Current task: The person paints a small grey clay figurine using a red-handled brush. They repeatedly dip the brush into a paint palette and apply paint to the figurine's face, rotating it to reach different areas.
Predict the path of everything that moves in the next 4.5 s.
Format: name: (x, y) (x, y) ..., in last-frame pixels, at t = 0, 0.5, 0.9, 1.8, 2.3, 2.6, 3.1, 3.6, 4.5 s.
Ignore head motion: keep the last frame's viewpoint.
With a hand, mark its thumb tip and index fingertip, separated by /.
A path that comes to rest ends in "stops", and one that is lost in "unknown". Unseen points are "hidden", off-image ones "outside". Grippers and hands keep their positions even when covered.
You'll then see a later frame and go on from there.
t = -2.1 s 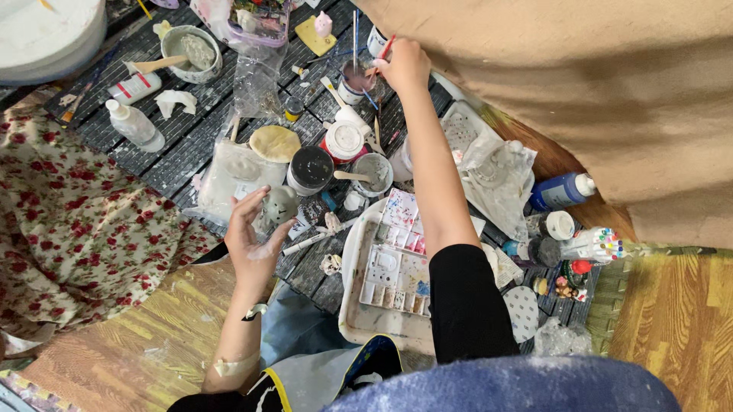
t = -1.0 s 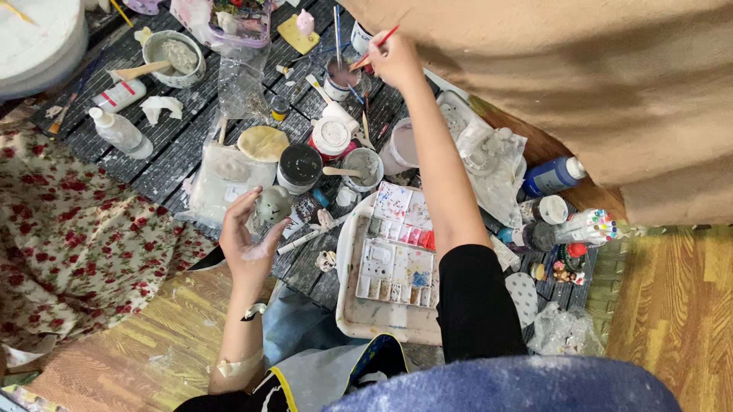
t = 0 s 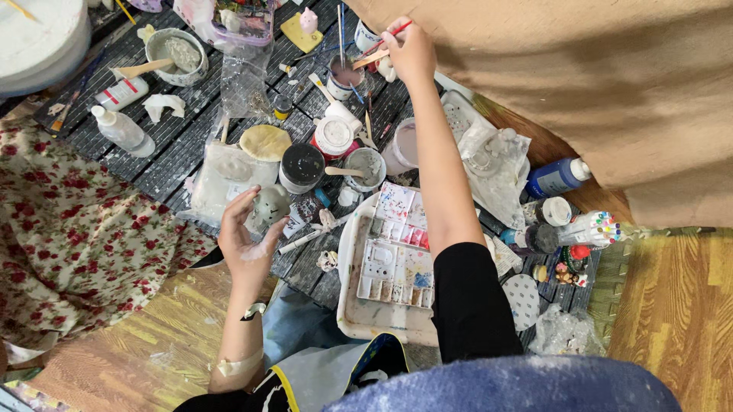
grey clay figurine: (270, 205) (270, 206) (264, 217) (406, 357) (421, 359) (418, 344) (438, 337) (435, 344) (435, 345)
red-handled paintbrush: (384, 40) (384, 34) (420, 54) (525, 381) (484, 323) (456, 334) (459, 341) (456, 357) (489, 357)
white plastic tray: (396, 272) (396, 272) (396, 272) (396, 272) (405, 270) (400, 261) (392, 256) (399, 265) (407, 279)
white folding paint palette: (399, 245) (399, 245) (399, 245) (399, 245) (410, 242) (411, 237) (407, 237) (415, 249) (421, 251)
left hand: (288, 220)/(255, 196) (288, 221)/(256, 196) (279, 230)/(245, 204) (391, 352)/(394, 323) (402, 355)/(403, 327) (394, 338)/(396, 313) (425, 334)/(426, 304) (418, 346)/(426, 306) (307, 213)/(305, 187)
right hand: (383, 32)/(388, 33) (379, 24)/(393, 32) (420, 54)/(425, 54) (527, 406)/(526, 392) (475, 337)/(474, 317) (453, 343)/(446, 324) (451, 360)/(447, 344) (443, 370)/(442, 354) (488, 392)/(496, 371)

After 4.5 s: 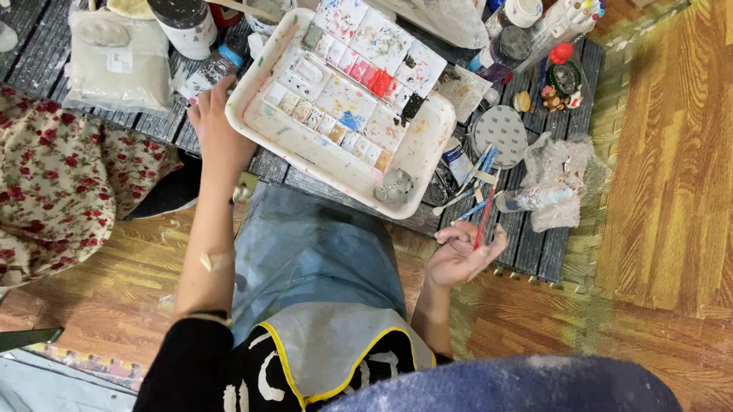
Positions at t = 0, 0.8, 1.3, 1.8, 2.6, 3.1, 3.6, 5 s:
grey clay figurine: (395, 185) (395, 185) (395, 185) (395, 185) (395, 185) (395, 185) (391, 189) (261, 157)
red-handled paintbrush: (484, 215) (326, 211) (340, 216) (344, 226) (445, 207) (439, 219) (438, 217) (362, 5)
crumpled paint-stained tissue: hidden (248, 160) (272, 175) (209, 160) (208, 123) (218, 128) stops
left hand: (256, 116)/(242, 83) (247, 163)/(244, 143) (276, 181)/(275, 158) (212, 159)/(209, 147) (225, 140)/(212, 124) (362, 208)/(378, 170) (380, 209)/(391, 171) (285, 175)/(256, 133)
right hand: (488, 249)/(494, 228) (338, 223)/(339, 212) (349, 220)/(348, 214) (352, 234)/(353, 227) (446, 206)/(450, 189) (434, 206)/(440, 201) (432, 206)/(439, 197) (340, 19)/(346, 18)

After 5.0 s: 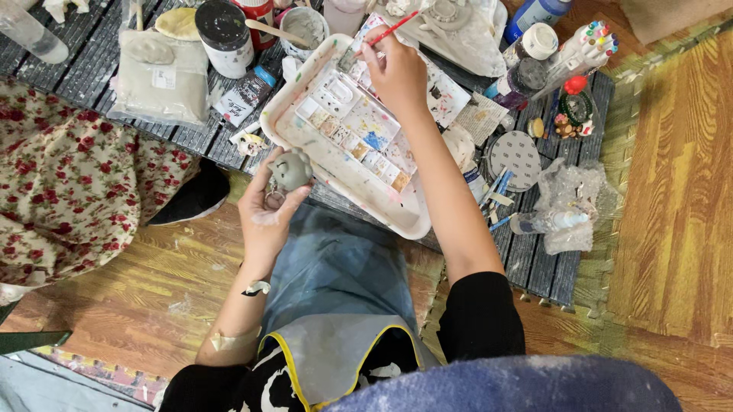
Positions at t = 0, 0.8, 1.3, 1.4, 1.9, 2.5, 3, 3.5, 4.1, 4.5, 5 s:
grey clay figurine: (290, 172) (354, 188) (358, 205) (357, 205) (355, 207) (352, 207) (351, 205) (350, 205) (338, 197) (321, 182) (353, 181)
red-handled paintbrush: (386, 33) (443, 240) (435, 261) (434, 262) (433, 266) (431, 265) (432, 263) (432, 262) (428, 249) (399, 226) (428, 213)
left hand: (306, 189)/(280, 148) (365, 210)/(337, 170) (368, 229)/(339, 188) (370, 229)/(338, 191) (375, 234)/(337, 198) (370, 232)/(332, 199) (368, 231)/(331, 199) (367, 228)/(330, 199) (364, 208)/(314, 192) (349, 191)/(297, 176) (361, 208)/(328, 189)
right hand: (364, 45)/(370, 45) (403, 221)/(406, 217) (396, 244)/(403, 234) (394, 245)/(402, 234) (391, 245)/(401, 236) (387, 242)/(397, 235) (387, 242)/(397, 233) (388, 242)/(396, 233) (387, 233)/(395, 227) (368, 221)/(369, 214) (406, 203)/(403, 199)

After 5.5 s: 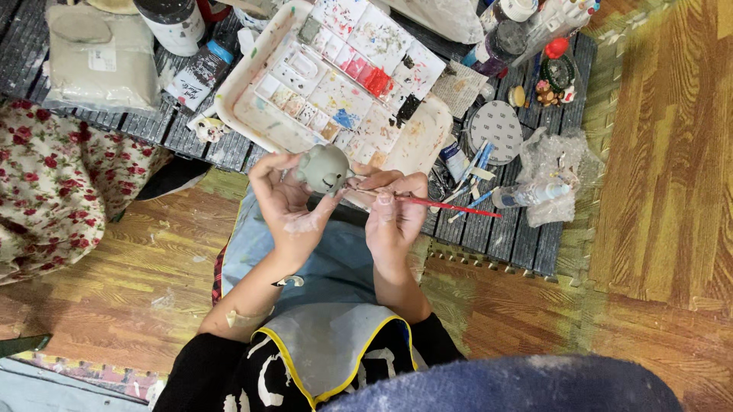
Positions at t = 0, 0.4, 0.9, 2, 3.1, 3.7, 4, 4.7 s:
grey clay figurine: (323, 169) (328, 170) (327, 175) (331, 177) (333, 179) (332, 182) (336, 187) (341, 188)
red-handled paintbrush: (424, 201) (437, 205) (439, 199) (440, 200) (440, 198) (438, 203) (440, 215) (448, 220)
left hand: (341, 191)/(288, 160) (347, 190)/(305, 152) (345, 194)/(304, 162) (347, 196)/(309, 167) (351, 197)/(311, 172) (340, 210)/(320, 153) (344, 216)/(323, 159) (352, 216)/(332, 159)
right hand: (383, 193)/(389, 191) (385, 189)/(399, 189) (384, 189)/(395, 188) (385, 189)/(398, 187) (393, 186)/(404, 183) (385, 195)/(395, 191) (384, 200)/(400, 192) (391, 201)/(407, 199)

